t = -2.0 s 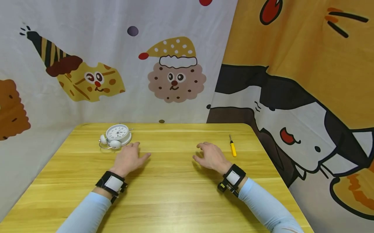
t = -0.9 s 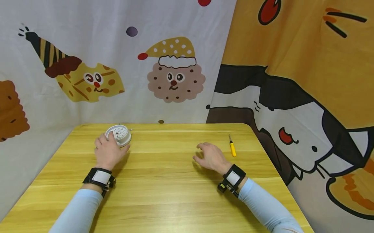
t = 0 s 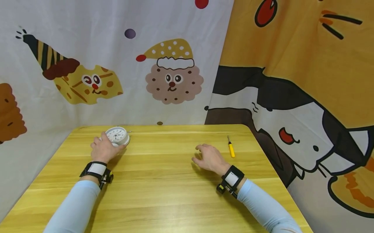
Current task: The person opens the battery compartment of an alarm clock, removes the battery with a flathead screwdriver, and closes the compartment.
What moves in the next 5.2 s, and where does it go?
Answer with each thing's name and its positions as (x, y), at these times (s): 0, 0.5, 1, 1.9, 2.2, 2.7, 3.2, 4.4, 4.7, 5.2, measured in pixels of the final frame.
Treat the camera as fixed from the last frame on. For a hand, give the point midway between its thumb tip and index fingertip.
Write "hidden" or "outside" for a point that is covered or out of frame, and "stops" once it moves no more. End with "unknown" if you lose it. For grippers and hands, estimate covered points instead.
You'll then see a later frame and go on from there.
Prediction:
white twin-bell alarm clock: (116, 138) (116, 138) (116, 138) (118, 138) (122, 137) (130, 137) (141, 139) (160, 148) (163, 150) (169, 153)
left hand: (114, 140) (114, 140) (113, 141) (116, 141) (120, 140) (128, 140) (139, 141) (159, 148) (162, 150) (167, 153)

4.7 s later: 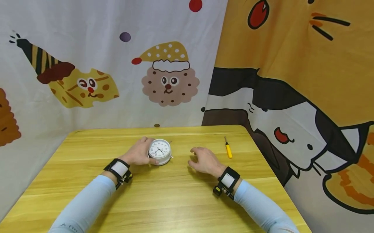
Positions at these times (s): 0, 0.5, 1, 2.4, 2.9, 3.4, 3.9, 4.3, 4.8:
white twin-bell alarm clock: (160, 151) (166, 155) (167, 155) (167, 153) (168, 152) (169, 152) (170, 153) stops
left hand: (159, 152) (164, 155) (166, 154) (172, 172) (172, 169) (169, 167) (167, 163) (168, 160) (167, 157)
right hand: (191, 158) (189, 156) (186, 151) (173, 147) (177, 152) (179, 156) (180, 162) (182, 167) (180, 159)

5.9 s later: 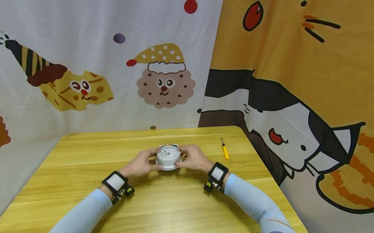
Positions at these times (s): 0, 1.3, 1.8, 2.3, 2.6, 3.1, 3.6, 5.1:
left hand: (164, 158) (163, 146) (165, 149) (163, 144) (165, 144) (165, 144) (165, 149) (164, 155)
right hand: (177, 157) (175, 151) (174, 151) (175, 147) (176, 144) (176, 144) (176, 148) (176, 149)

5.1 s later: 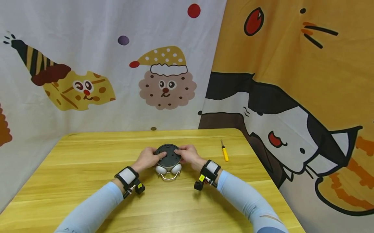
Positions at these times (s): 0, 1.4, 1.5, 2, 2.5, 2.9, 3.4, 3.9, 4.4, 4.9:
right hand: (177, 150) (171, 151) (171, 151) (170, 151) (171, 152) (170, 150) stops

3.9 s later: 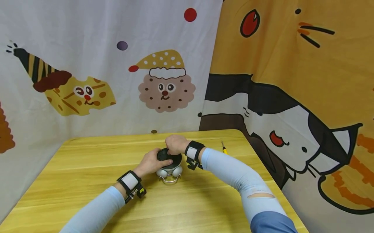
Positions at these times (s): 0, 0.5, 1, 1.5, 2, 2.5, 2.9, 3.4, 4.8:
black battery cover: (167, 151) (167, 151) (167, 151) (168, 150) (172, 145) (177, 144) (182, 146) (188, 149) (200, 151)
right hand: (171, 153) (170, 152) (169, 151) (169, 150) (174, 145) (179, 143) (183, 145) (190, 148) (202, 150)

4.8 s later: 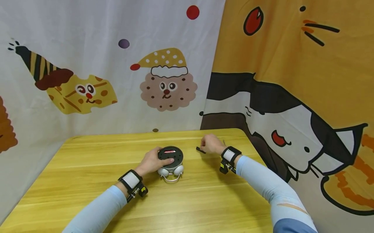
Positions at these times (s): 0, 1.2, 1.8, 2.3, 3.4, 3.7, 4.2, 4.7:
right hand: (203, 149) (208, 151) (208, 151) (211, 146) (224, 147) (228, 150) (230, 156) (232, 156)

